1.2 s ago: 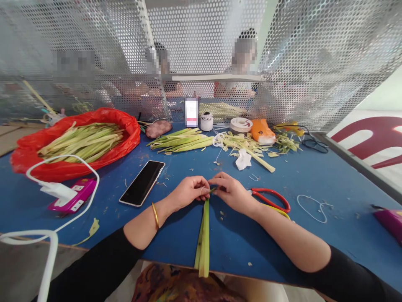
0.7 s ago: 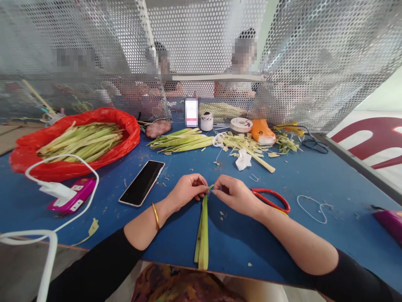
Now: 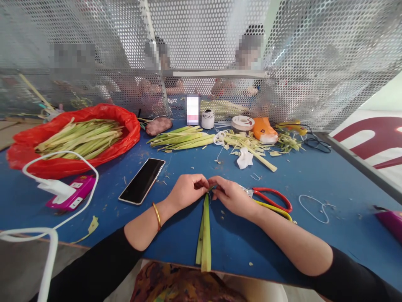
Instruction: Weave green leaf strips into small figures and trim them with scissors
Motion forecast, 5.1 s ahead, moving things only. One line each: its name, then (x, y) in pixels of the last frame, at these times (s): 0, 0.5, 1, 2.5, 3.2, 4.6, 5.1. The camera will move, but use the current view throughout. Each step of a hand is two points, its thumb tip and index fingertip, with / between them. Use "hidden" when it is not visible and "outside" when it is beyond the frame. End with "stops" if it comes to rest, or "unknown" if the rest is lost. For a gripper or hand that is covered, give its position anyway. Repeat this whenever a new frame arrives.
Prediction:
woven green leaf strip figure: (205, 230) (202, 228) (200, 224) (196, 227) (199, 197) (192, 158) (196, 161)
scissors with red and yellow handles: (263, 198) (263, 198) (263, 198) (263, 198) (263, 198) (248, 190) (229, 201)
left hand: (206, 189)/(208, 190) (205, 186)/(203, 189) (210, 186)/(211, 188) (209, 183)/(205, 188) (218, 176)/(215, 182) (200, 158)/(197, 165) (198, 163)/(200, 166)
right hand: (216, 192)/(206, 188) (215, 189)/(207, 183) (215, 185)/(215, 187) (211, 192)/(214, 195) (222, 172)/(221, 177) (246, 192)/(231, 182) (239, 181)/(209, 196)

